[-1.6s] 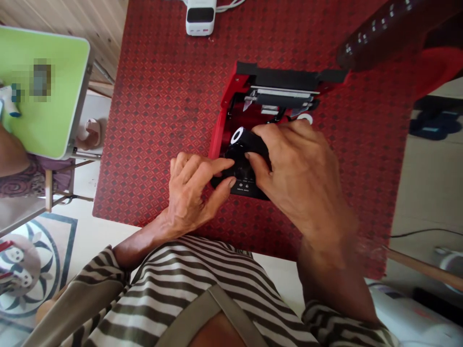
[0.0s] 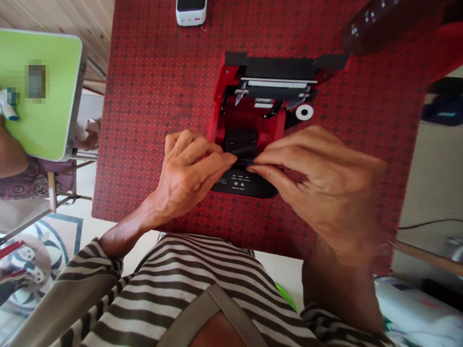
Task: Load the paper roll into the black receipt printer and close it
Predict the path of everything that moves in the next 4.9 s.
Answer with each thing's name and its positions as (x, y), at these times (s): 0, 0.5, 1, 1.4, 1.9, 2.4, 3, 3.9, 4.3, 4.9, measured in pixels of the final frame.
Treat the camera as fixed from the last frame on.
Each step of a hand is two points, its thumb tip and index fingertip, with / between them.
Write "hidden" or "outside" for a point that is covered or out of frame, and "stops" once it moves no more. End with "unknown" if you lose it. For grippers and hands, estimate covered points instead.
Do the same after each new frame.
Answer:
black and red receipt printer: (250, 133) (250, 133) (250, 133) (248, 142) (249, 144) (249, 143) (247, 146) (246, 147) (245, 146) (248, 135)
left hand: (228, 162)/(236, 161) (238, 194)/(243, 177) (234, 191)/(240, 180) (231, 186)/(241, 181) (225, 190)/(241, 180) (228, 184)/(231, 164) (209, 168)/(205, 137) (211, 161)/(207, 137) (210, 163)/(206, 137) unknown
right hand: (249, 159)/(244, 171) (258, 180)/(243, 177) (305, 82)/outside (276, 149)/(260, 139) (269, 176)/(240, 151) (268, 182)/(246, 152) (273, 194)/(279, 169) (268, 197)/(261, 171) (268, 197)/(259, 172) (240, 144)/(225, 135)

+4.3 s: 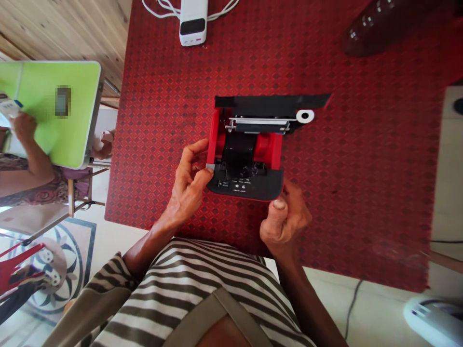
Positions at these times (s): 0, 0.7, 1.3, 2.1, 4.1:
black and red receipt printer: (246, 150) (248, 138) stops
black paper roll with white end: (240, 147) (240, 147) (230, 140) (317, 140) (304, 171)
black paper roll with white end: (303, 118) (303, 118) (303, 118) (303, 118) (385, 147)
right hand: (273, 200)/(263, 175) (242, 149)/(227, 141) (229, 130)/(223, 138) (286, 153)/(294, 132) (314, 170)/(336, 147)

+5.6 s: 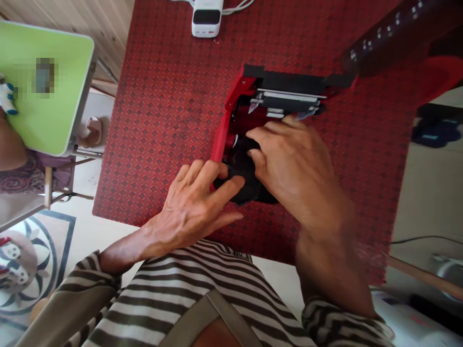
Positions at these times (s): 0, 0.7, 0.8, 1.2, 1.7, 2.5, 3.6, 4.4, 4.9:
black and red receipt printer: (257, 140) (257, 140) (257, 140) (257, 140) (257, 140) (257, 140) (257, 140) (255, 149) (255, 151)
left hand: (242, 206)/(240, 181) (255, 205)/(245, 176) (254, 204)/(246, 173) (241, 201)/(243, 178) (246, 189)/(243, 178) (245, 178)/(244, 174) (239, 201)/(247, 190) (240, 198)/(247, 188) (245, 204)/(245, 185)
right hand: (256, 148)/(241, 153) (243, 140)/(237, 148) (244, 140)/(237, 148) (249, 146)/(235, 156) (247, 140)/(235, 148) (252, 142)/(234, 152) unknown

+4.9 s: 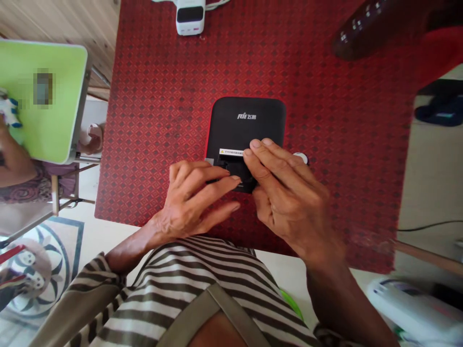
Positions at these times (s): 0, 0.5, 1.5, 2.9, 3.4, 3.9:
black and red receipt printer: (245, 144) (245, 144) (244, 142) (246, 132) stops
black paper roll with white end: (238, 141) (238, 141) (238, 141) (250, 146) (357, 83) (299, 112)
left hand: (235, 197)/(235, 178) (208, 166)/(204, 137) (210, 161)/(207, 137) (192, 144)/(202, 140) stops
right hand: (261, 182)/(233, 148) (280, 184)/(274, 162) (275, 191)/(254, 176) (248, 151)/(240, 146) (323, 90)/(346, 82) (280, 126)/(298, 108)

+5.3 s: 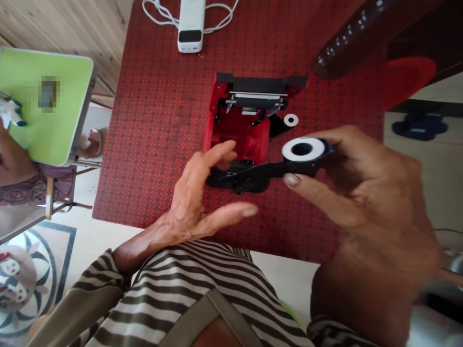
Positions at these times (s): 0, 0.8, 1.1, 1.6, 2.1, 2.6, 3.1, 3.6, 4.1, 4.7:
black and red receipt printer: (240, 137) (240, 137) (240, 137) (240, 137) (240, 137) (240, 137) (240, 137) (238, 138) (241, 146) (239, 147)
black paper roll with white end: (305, 154) (237, 140) (235, 141) (233, 143) (231, 139) (234, 145) stops
left hand: (249, 204)/(235, 145) (231, 166)/(231, 159) (232, 172)/(227, 159) (203, 159)/(210, 153) (219, 169)/(222, 155) (221, 165)/(229, 162) (222, 173)/(232, 172) (226, 182)/(230, 174) (227, 182)/(230, 172) (230, 189)/(233, 171)
right hand: (277, 174)/(285, 158) (239, 146)/(229, 144) (238, 145)/(227, 145) (230, 143)/(226, 153) (233, 160)/(220, 157) (234, 162)/(224, 173) (250, 175)/(241, 186) (255, 94)/(255, 72) (247, 167)/(235, 153) (236, 184)/(234, 150)

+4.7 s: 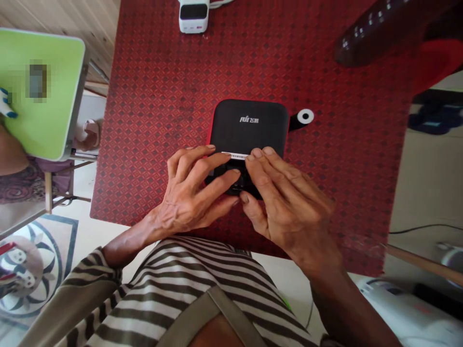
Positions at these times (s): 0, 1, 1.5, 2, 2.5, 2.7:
left hand: (235, 194)/(239, 175) (207, 164)/(204, 146) (206, 161)/(203, 144) (207, 163)/(205, 145) (241, 212)/(205, 135) (245, 210)/(206, 136)
right hand: (241, 188)/(242, 152) (265, 199)/(260, 173) (260, 200)/(269, 169) (277, 201)/(275, 168) (237, 144)/(225, 147) (235, 142)/(227, 148)

